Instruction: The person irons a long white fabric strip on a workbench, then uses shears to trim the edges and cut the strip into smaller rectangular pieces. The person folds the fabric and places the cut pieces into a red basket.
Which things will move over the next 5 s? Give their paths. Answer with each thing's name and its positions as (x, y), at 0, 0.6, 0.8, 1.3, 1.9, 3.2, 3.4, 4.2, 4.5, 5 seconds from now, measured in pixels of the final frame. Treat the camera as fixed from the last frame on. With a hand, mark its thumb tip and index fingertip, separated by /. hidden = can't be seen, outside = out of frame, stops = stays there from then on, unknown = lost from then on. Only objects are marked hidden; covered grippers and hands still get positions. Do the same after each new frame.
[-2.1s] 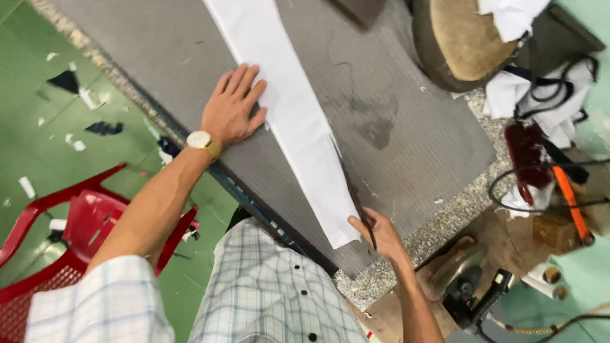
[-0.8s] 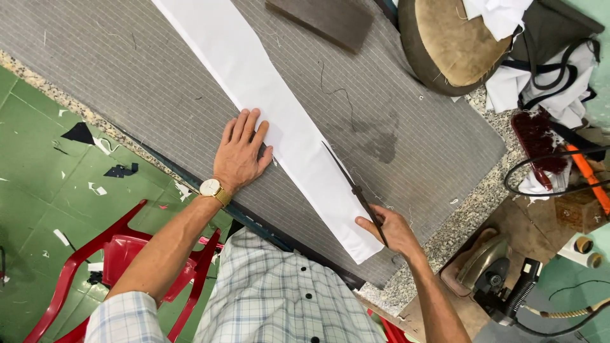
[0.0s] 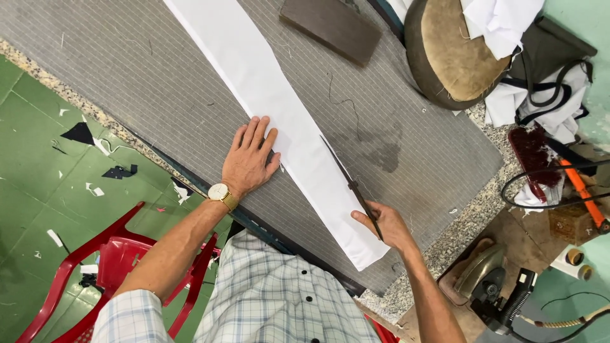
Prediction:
large dark metal shears: (354, 186) (346, 174) (346, 174) (337, 161) (327, 148) (311, 125) (310, 123) (305, 112) (300, 104) (294, 92)
right hand: (354, 214)/(360, 208) (346, 203)/(356, 198) (346, 205)/(353, 202) (336, 192)/(346, 189) (324, 176)/(337, 174) (307, 150)/(323, 151) (307, 148)/(321, 149) (300, 141)/(314, 144) (295, 128)/(312, 132) (286, 115)/(302, 124)

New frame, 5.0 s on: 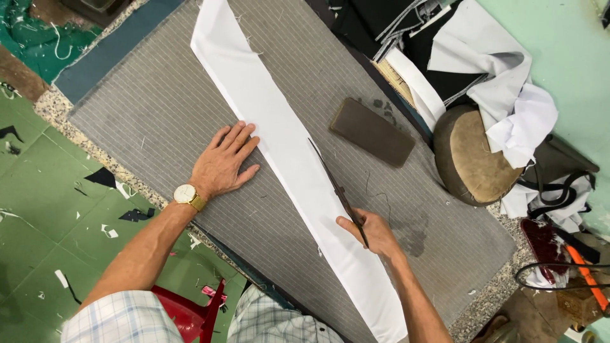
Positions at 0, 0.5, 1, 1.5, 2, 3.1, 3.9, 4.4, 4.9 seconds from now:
large dark metal shears: (339, 191) (335, 182) (326, 167) (326, 168) (327, 169) (322, 168) (313, 154) (306, 142) (303, 136)
left hand: (261, 166)/(259, 139) (261, 166)/(259, 139) (260, 166)/(259, 138) (257, 165)/(259, 138) (256, 166)/(257, 138) (237, 77)/(229, 43) (249, 130)/(247, 103) stops
right hand: (333, 215)/(343, 218) (332, 210)/(341, 210) (323, 193)/(334, 192) (325, 194)/(334, 198) (328, 195)/(336, 200) (318, 194)/(327, 190) (307, 183)/(319, 189) (300, 168)/(317, 169) (299, 161)/(315, 163)

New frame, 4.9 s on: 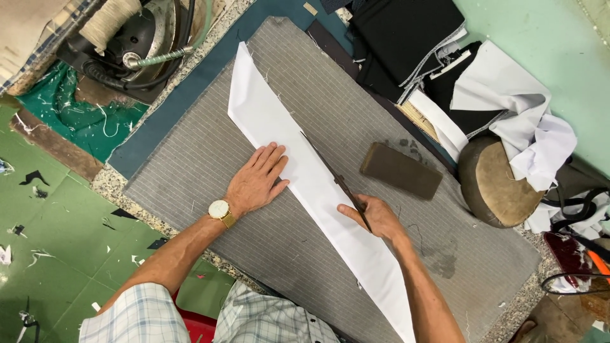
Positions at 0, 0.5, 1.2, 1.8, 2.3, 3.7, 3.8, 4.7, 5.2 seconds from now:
large dark metal shears: (339, 180) (330, 171) (319, 158) (309, 147) (299, 135) (456, 289) (463, 289) (473, 295) (471, 296)
left hand: (291, 182)/(287, 158) (290, 182)/(287, 158) (290, 181)/(286, 158) (290, 181)/(286, 158) (289, 180)/(286, 157) (333, 190)/(335, 172) (359, 215)/(363, 201) (392, 261)/(389, 264) (372, 282)/(376, 262)
right hand: (340, 207)/(352, 203) (332, 195)/(343, 195) (321, 181)/(332, 183) (308, 169)/(321, 178) (295, 161)/(308, 174) (435, 305)/(439, 305) (441, 305)/(454, 301) (449, 315)/(456, 307) (410, 283)/(414, 284)

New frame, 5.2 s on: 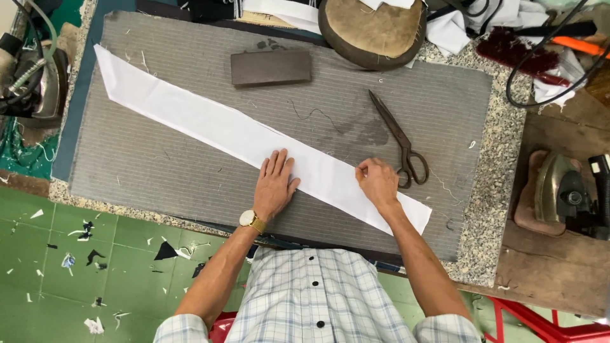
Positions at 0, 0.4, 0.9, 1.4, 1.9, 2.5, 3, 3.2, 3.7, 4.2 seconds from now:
long white fabric strip: (262, 145) (262, 145) (262, 145) (262, 145) (262, 148) (260, 150) (276, 162) (290, 165) (276, 161) (269, 161)
large dark metal shears: (402, 140) (402, 140) (402, 140) (402, 140) (402, 140) (402, 140) (398, 141) (413, 133) (421, 133) (421, 133)
thin white fabric trimming: hidden (274, 132) (288, 127) (517, 281) hidden hidden hidden hidden hidden hidden
left hand: (299, 179)/(292, 160) (300, 180)/(293, 161) (300, 182)/(293, 161) (268, 176)/(263, 156) (145, 106)/(122, 111) (128, 114)/(125, 114) (143, 123)/(138, 130) (148, 134)/(150, 135) (141, 116)/(134, 124) (134, 113)/(127, 112)
right hand: (357, 172)/(361, 171) (350, 172)/(353, 171) (387, 157)/(389, 155) outside (409, 233)/(438, 242) (431, 219)/(429, 222) (397, 159)/(411, 152) (425, 141)/(432, 136) (436, 215)/(445, 216) (421, 226)/(433, 236)

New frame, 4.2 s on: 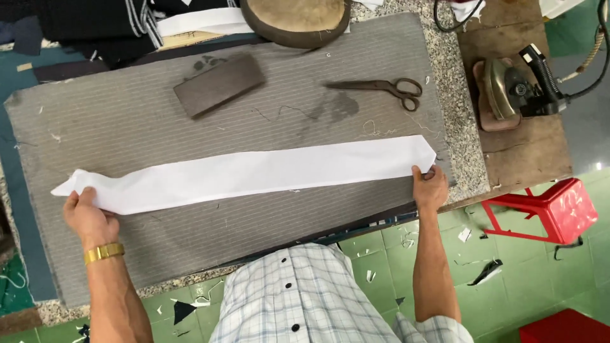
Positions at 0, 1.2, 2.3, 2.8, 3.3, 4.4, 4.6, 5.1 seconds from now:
long white fabric strip: (253, 172) (260, 177) (267, 177) (314, 161) (355, 159) (366, 154) (363, 155) (378, 163)
left hand: (91, 189)/(82, 192) (100, 221)/(80, 222) (122, 194)/(112, 187) (329, 128)/(336, 115) (377, 155)/(374, 143) (294, 166)/(283, 172) (290, 172)/(285, 173) (308, 167)/(309, 162)
right hand: (414, 167)/(427, 170) (436, 150)/(451, 139) (451, 154)/(457, 145) (442, 155)/(447, 145) (453, 147)/(443, 150) (469, 135)/(474, 126) (447, 128)/(450, 118) (312, 173)/(290, 145)

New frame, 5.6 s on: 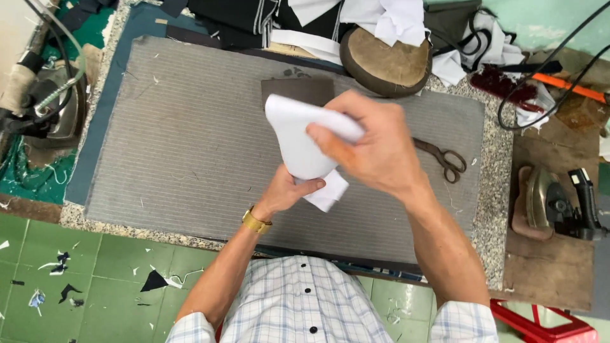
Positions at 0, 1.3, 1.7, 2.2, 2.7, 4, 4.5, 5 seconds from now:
long white fabric strip: (305, 148) (295, 171) stops
large dark metal shears: (429, 148) (430, 151) (435, 158) (416, 236) (409, 234) (397, 201) (394, 193) (447, 155)
left hand: (323, 187)/(323, 161) (322, 182)/(323, 164) (334, 184)/(334, 162) (352, 192)/(353, 172) (350, 188)/(352, 172) (341, 176)/(338, 153) stops
right hand: (312, 134)/(316, 126) (446, 176)/(451, 158) (440, 194)/(441, 171) (438, 257)/(415, 263) (433, 250)/(410, 264) (419, 215)/(398, 233) (421, 209)/(386, 207) (441, 180)/(452, 169)

